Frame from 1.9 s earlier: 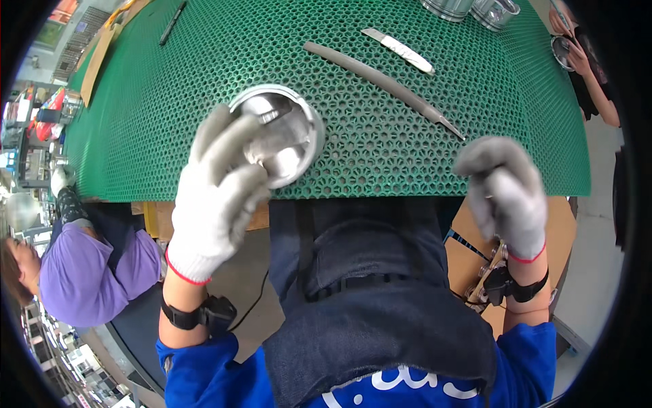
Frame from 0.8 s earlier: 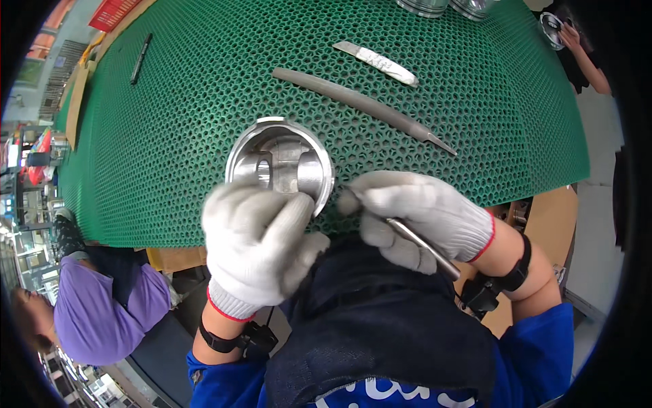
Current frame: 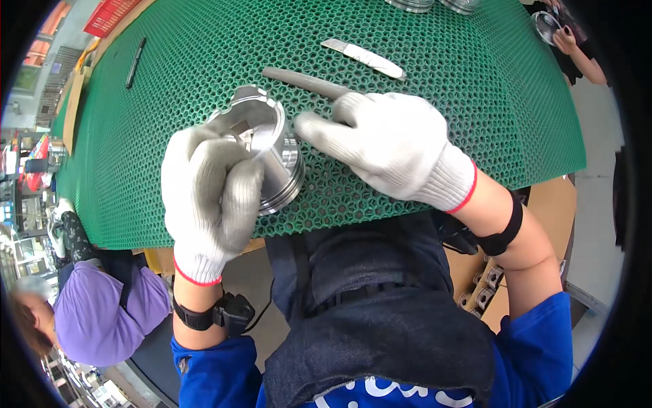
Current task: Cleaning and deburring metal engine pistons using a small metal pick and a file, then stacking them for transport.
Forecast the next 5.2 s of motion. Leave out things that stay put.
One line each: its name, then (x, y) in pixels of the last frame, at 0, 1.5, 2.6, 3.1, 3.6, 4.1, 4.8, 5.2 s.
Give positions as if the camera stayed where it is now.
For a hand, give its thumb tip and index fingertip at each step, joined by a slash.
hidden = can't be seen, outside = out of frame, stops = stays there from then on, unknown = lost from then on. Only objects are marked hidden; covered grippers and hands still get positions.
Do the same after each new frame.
shiny metal piston: (257, 151) (322, 174) (289, 186) (344, 198) (327, 157) (109, 174) (100, 171) (100, 171)
shiny metal piston: outside outside outside outside outside outside outside (278, 206)
small metal pick: hidden (352, 176) hidden (370, 178) (409, 186) (459, 143) (459, 157) (485, 129)
left hand: (261, 161)/(244, 153) (320, 169)/(319, 125) (266, 184)/(237, 131) (329, 186)/(341, 138) (322, 139)/(336, 90) (108, 197)/(76, 163) outside (272, 223)/(244, 199)
right hand: (337, 133)/(311, 125) (358, 189)/(376, 187) (414, 234)/(407, 247) (376, 193)/(384, 201) (407, 197)/(418, 189) (462, 148)/(474, 149) (461, 165)/(471, 154) (483, 132)/(484, 126)

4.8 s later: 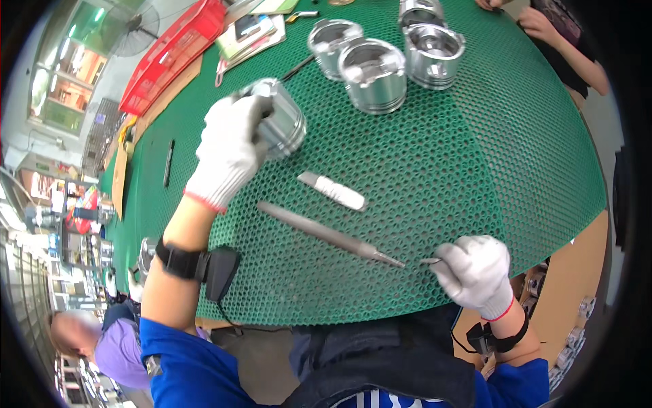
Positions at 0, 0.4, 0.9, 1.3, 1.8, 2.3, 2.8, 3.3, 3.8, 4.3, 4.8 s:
shiny metal piston: (273, 119) (279, 298) (314, 302) (286, 299) (239, 311) (234, 323) (248, 327) (259, 321) (247, 323) (238, 273) (248, 289)
flat blade with white wrapped handle: (333, 191) (333, 191) (333, 191) (333, 191) (333, 191) (337, 193) (287, 298) (288, 309) (307, 289) (332, 204) (335, 215)
small metal pick: (431, 261) (463, 227) (453, 219) (445, 212) (433, 204) hidden hidden hidden hidden hidden hidden
left hand: (249, 131)/(260, 107) (275, 310)/(254, 292) (300, 331)/(280, 312) (274, 320)/(263, 298) (198, 311)/(221, 293) (225, 327)/(236, 312) (234, 324)/(244, 309) (214, 318)/(249, 291) (202, 323)/(227, 299) (257, 311)/(239, 292) (236, 278)/(229, 268)
right hand: (433, 267)/(444, 257) (460, 231)/(462, 224) (470, 223)/(470, 216) (466, 230)/(467, 222) (433, 213)/(432, 195) (356, 202)/(343, 183) (324, 286)/(283, 280) (318, 300)/(282, 295) (344, 287)/(306, 279) (379, 243)/(364, 213) (304, 274)/(281, 267)

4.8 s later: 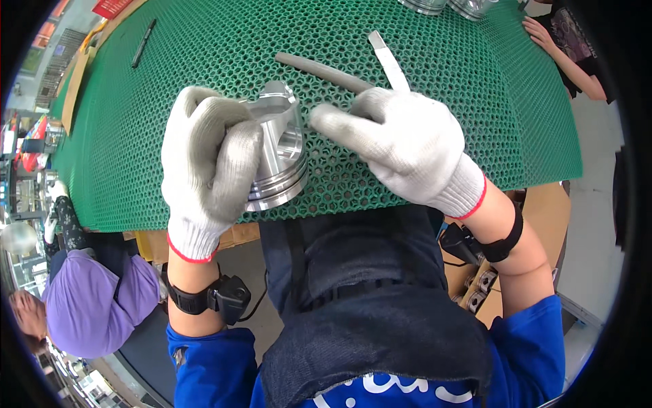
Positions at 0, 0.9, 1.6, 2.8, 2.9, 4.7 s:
shiny metal piston: (267, 151) (251, 152) (263, 155) (326, 143) (331, 140) (364, 157)
small metal pick: hidden hidden (331, 185) (337, 196) (343, 187) (389, 175)
left hand: (254, 130)/(245, 115) (333, 256)/(309, 224) (299, 202)/(286, 190) (319, 123)/(327, 91) (317, 117)/(329, 86) (365, 162)/(363, 102)
right hand: (355, 130)/(327, 116) (428, 144)/(389, 146) (342, 186)/(327, 194) (364, 188)/(370, 180) (370, 186)/(375, 178) (400, 178)/(408, 173)

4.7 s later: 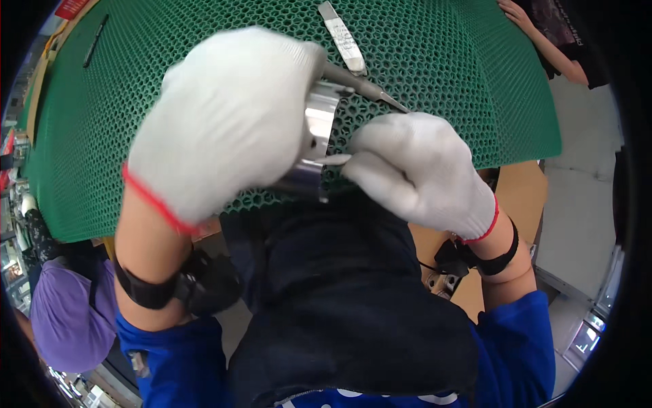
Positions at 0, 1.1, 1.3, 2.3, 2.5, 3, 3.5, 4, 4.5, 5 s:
shiny metal piston: (306, 141) (306, 311) (311, 320) (170, 152) (161, 150) (174, 137) (49, 151) (46, 176) hidden hidden
shiny metal piston: outside outside outside outside outside outside outside outside (220, 178) (235, 192)
long metal file: (344, 78) (339, 147) (303, 186) (274, 127) (187, 118) (266, 43) stops
small metal pick: (334, 160) hidden hidden hidden (295, 209) (538, 199) hidden hidden hidden hidden
left hand: (307, 146)/(301, 78) (311, 314)/(329, 271) (314, 313)/(335, 277) (210, 153)/(136, 135) (200, 152)/(127, 139) (238, 179)/(219, 138) (84, 173)/(61, 142) (225, 213)/(208, 182) (203, 239)/(175, 176) (229, 238)/(216, 211)
right hand: (346, 163)/(358, 156) (414, 203)/(405, 156) (399, 243)/(378, 190) (381, 205)/(343, 163) (303, 161)/(236, 130) (582, 253)/(601, 228) (564, 151)/(571, 127) outside (302, 79)/(283, 36) (383, 137)/(375, 118)

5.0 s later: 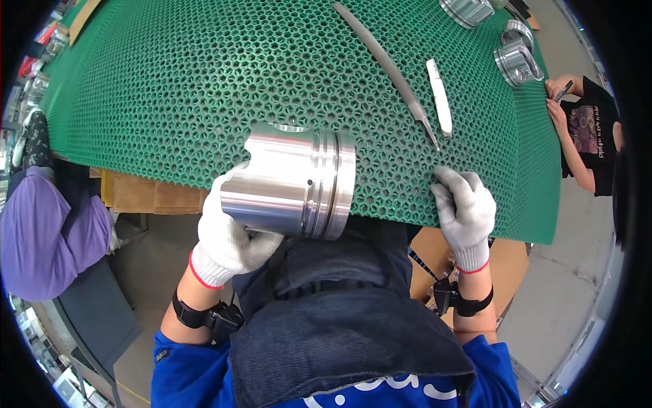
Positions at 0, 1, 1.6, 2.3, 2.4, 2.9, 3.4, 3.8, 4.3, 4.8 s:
shiny metal piston: (290, 182) (273, 176) (243, 173) (212, 190) (211, 185) (283, 111) (310, 121) (326, 128) (319, 141) (294, 169)
small metal pick: hidden hidden hidden (330, 172) (321, 187) (421, 191) (365, 155) (360, 174) (387, 212) (410, 249)
left hand: (267, 222)/(273, 193) (139, 240)/(223, 122) (194, 260)/(203, 172) (316, 261)/(237, 180) (309, 239)/(271, 185) (278, 188)/(278, 136) (338, 70)/(323, 66) (363, 80)/(346, 69) (329, 143)/(322, 125) (327, 244)/(328, 216)
right hand: (435, 187)/(439, 171) (436, 186)/(440, 169) (430, 208)/(421, 177) (387, 196)/(359, 163) (390, 210)/(359, 176) (438, 211)/(422, 178) (399, 173)/(381, 150) (401, 180)/(380, 155) (398, 162)/(379, 128) (398, 218)/(355, 233)

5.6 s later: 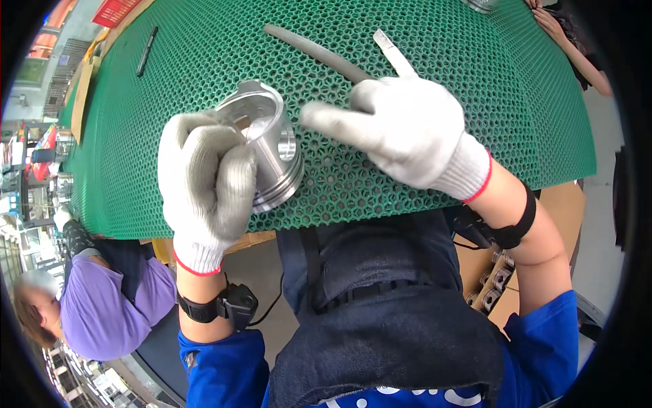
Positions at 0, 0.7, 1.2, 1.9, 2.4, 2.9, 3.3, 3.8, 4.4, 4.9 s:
shiny metal piston: (260, 148) (265, 177) (348, 203) (331, 151) (276, 180) (361, 210) (373, 203) (352, 163) (255, 181) (359, 302)
long metal file: (331, 59) (331, 59) (331, 59) (331, 59) (331, 59) (331, 59) (331, 59) (331, 59) (344, 70) (355, 169)
small metal pick: hidden hidden (390, 184) (363, 194) (402, 236) (420, 215) (393, 203) (395, 214) (411, 108) hidden
left hand: (247, 147)/(238, 138) (186, 214)/(170, 179) (341, 195)/(351, 140) (322, 118)/(341, 88) (313, 237)/(201, 165) (356, 193)/(362, 140) (358, 185)/(366, 133) (352, 134)/(386, 87) (257, 172)/(228, 127) (363, 305)/(384, 270)
right hand: (359, 123)/(325, 116) (473, 127)/(438, 117) (401, 204)/(409, 196) (395, 188)/(416, 175) (414, 248)/(413, 237) (432, 223)/(420, 234) (402, 216)/(409, 204) (420, 217)/(440, 205) (435, 111)/(412, 79) (447, 202)/(418, 158)

